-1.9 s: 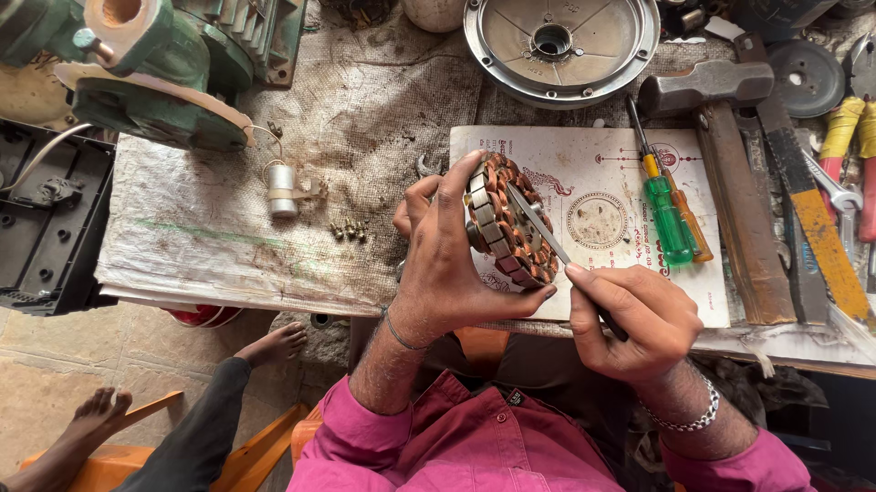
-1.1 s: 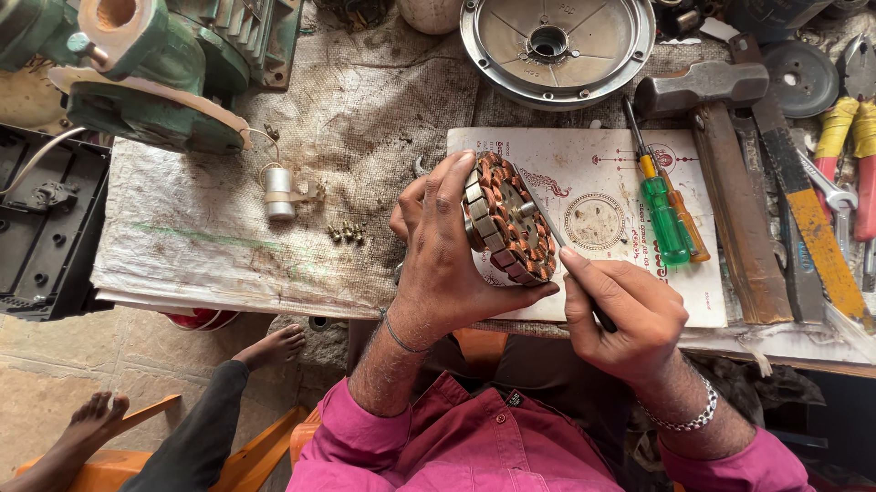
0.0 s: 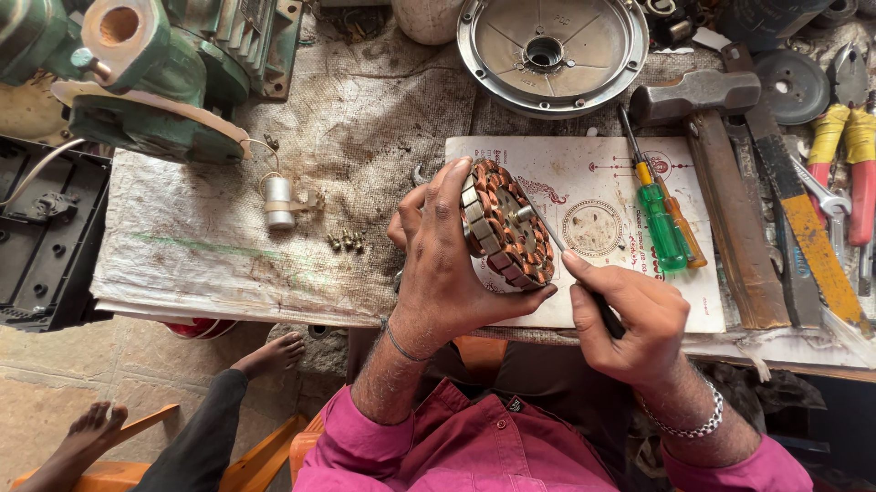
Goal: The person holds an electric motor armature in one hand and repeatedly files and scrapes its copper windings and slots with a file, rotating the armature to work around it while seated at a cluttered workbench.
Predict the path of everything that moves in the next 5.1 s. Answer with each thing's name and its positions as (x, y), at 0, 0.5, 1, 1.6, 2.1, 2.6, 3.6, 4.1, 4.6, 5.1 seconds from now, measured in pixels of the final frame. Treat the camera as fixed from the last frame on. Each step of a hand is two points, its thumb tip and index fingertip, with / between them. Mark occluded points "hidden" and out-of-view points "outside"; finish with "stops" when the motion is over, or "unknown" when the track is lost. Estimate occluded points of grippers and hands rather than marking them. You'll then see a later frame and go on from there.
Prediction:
metal file with black and yellow handle: (568, 257) (555, 252) (557, 247) (562, 249) (569, 246) (569, 244) (577, 257) (578, 246) (593, 245) (578, 253)
right hand: (576, 280)/(569, 250) (560, 281)/(558, 240) (568, 276)/(563, 242) (570, 276)/(564, 244) (579, 271)/(575, 240) (579, 276)/(573, 243) (592, 279)/(580, 249) (596, 268)/(586, 238) (621, 269)/(610, 241) (601, 273)/(588, 251)

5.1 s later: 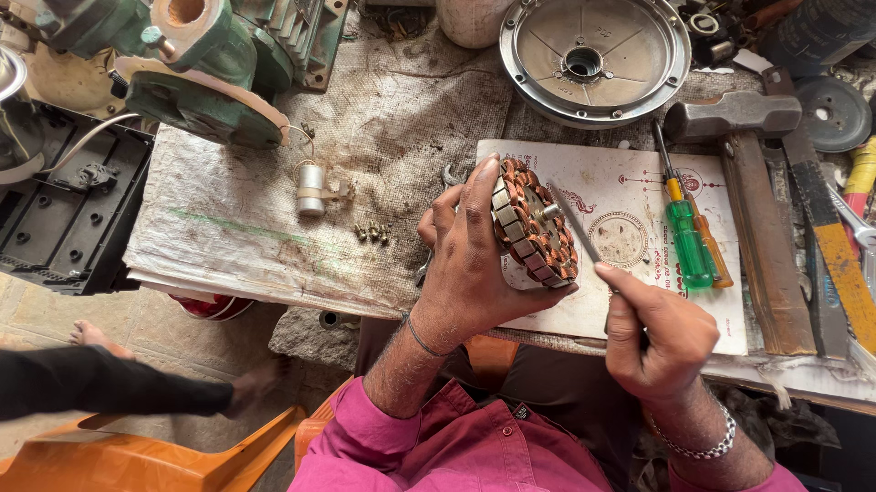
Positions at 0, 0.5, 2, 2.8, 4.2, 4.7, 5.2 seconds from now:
metal file with black and yellow handle: (598, 265) (590, 263) (581, 261) (589, 266) (592, 276) (592, 292) (590, 266)
left hand: (567, 297)/(486, 165) (565, 298)/(485, 163) (566, 302)/(490, 164) (567, 299)/(492, 160) (565, 290)/(518, 188) (561, 289)/(513, 186) (565, 286)/(502, 174)
right hand: (620, 288)/(608, 264) (601, 293)/(599, 266) (591, 288)/(585, 259) (603, 301)/(590, 263) (606, 314)/(599, 282) (608, 324)/(595, 288) (605, 309)/(596, 276)

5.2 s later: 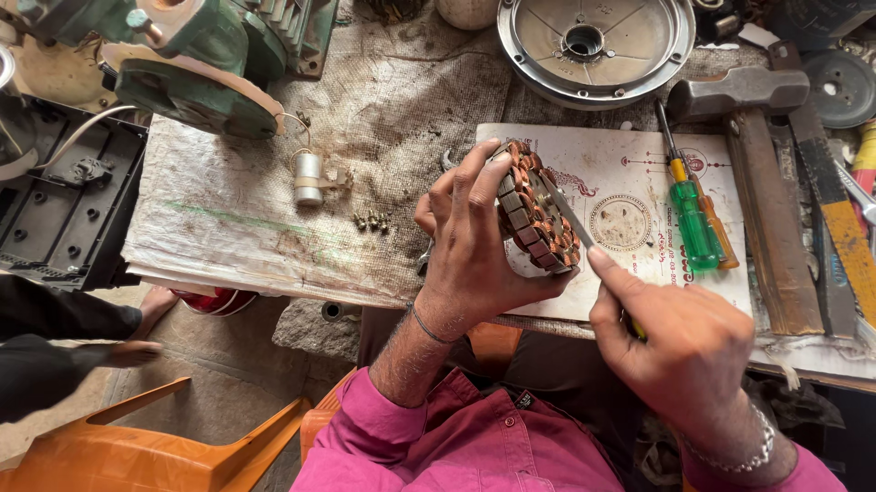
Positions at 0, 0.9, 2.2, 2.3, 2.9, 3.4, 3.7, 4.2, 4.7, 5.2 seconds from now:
left hand: (567, 272)/(502, 159) (561, 272)/(485, 143) (560, 283)/(498, 146) (559, 286)/(500, 149) (563, 268)/(499, 154) (564, 282)/(493, 151) (566, 282)/(490, 148) (567, 278)/(489, 142) stops
right hand: (608, 295)/(598, 261) (607, 279)/(595, 245) (599, 273)/(588, 238) (608, 279)/(593, 245) (596, 273)/(587, 238) (604, 284)/(590, 249) (602, 290)/(592, 254) (598, 283)/(587, 250) stops

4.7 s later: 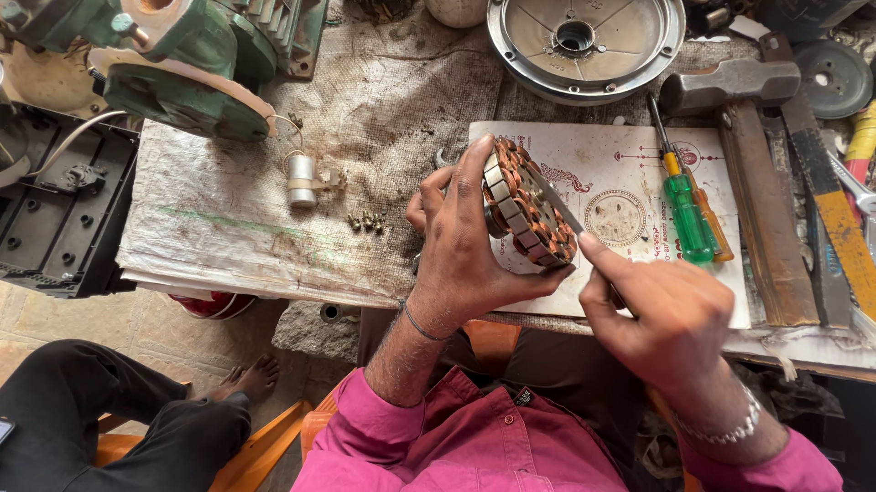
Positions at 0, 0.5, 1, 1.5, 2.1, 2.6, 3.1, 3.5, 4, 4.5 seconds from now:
metal file with black and yellow handle: (582, 236) (584, 250) (576, 229) (589, 251) (593, 248) (592, 225) (580, 255) (591, 270) (598, 258) (591, 242)
left hand: (565, 276)/(483, 141) (565, 272)/(479, 138) (563, 275)/(480, 137) (562, 277)/(483, 144) (560, 277)/(480, 145) (564, 276)/(478, 140) (561, 281)/(477, 144) (560, 279)/(475, 141) (559, 272)/(459, 140) (562, 267)/(480, 146)
right hand: (597, 273)/(585, 239) (600, 277)/(585, 244) (593, 267)/(585, 233) (603, 276)/(590, 243) (611, 279)/(602, 250) (601, 253)/(605, 225) (604, 274)/(597, 255) (617, 283)/(606, 270) (620, 275)/(612, 260) (606, 262)/(604, 245)

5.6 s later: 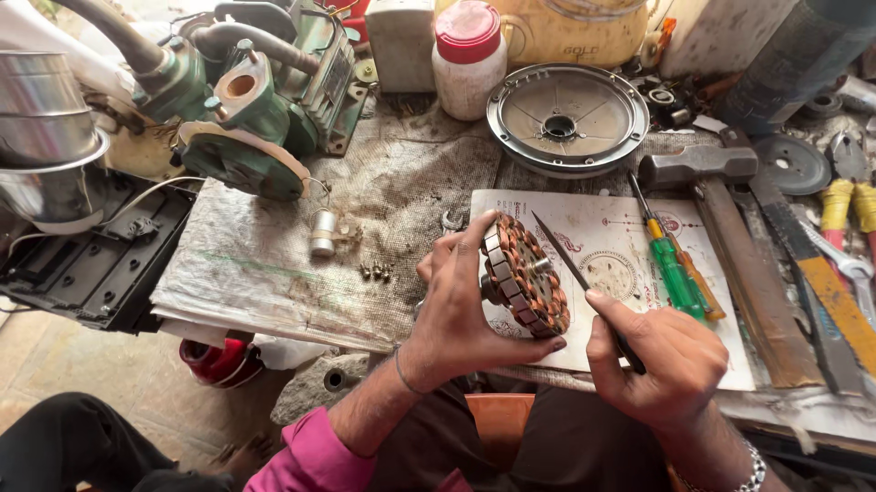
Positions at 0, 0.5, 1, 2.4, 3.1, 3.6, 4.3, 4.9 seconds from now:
metal file with black and yellow handle: (589, 291) (580, 292) (581, 309) (589, 313) (576, 298) (584, 304) (575, 296) (575, 303)
left hand: (551, 350)/(492, 215) (563, 336)/(483, 213) (569, 352)/(485, 219) (566, 351)/(502, 238) (548, 337)/(498, 231) (549, 332)/(488, 220) (557, 331)/(490, 228) (563, 345)/(488, 218)
right hand: (605, 317)/(597, 294) (597, 320)/(589, 293) (607, 338)/(590, 304) (613, 341)/(600, 313) (605, 331)/(588, 303) (608, 333)/(593, 302) (589, 329)/(581, 296) (596, 336)/(581, 306)

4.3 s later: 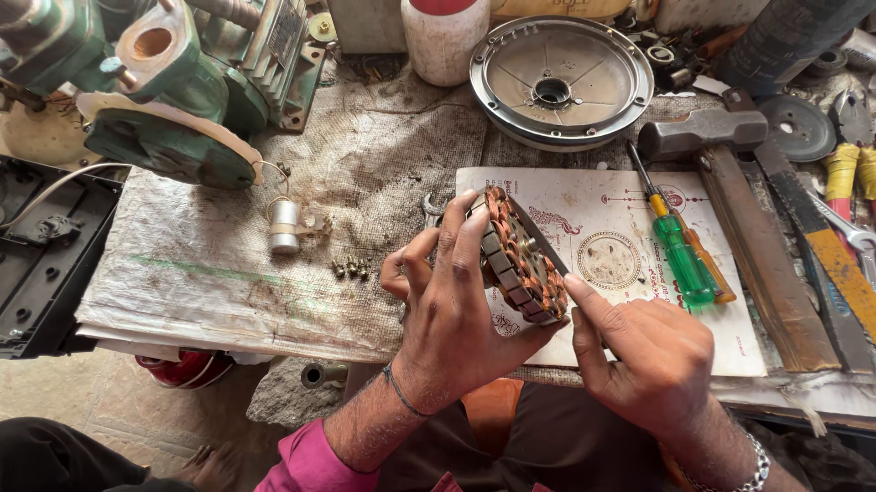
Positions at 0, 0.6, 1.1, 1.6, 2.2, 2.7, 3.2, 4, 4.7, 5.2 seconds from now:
left hand: (550, 316)/(478, 212) (557, 331)/(474, 200) (555, 334)/(473, 207) (552, 323)/(468, 197) (556, 324)/(464, 198) (554, 326)/(466, 198) (555, 312)/(475, 201) (556, 328)/(467, 193) stops

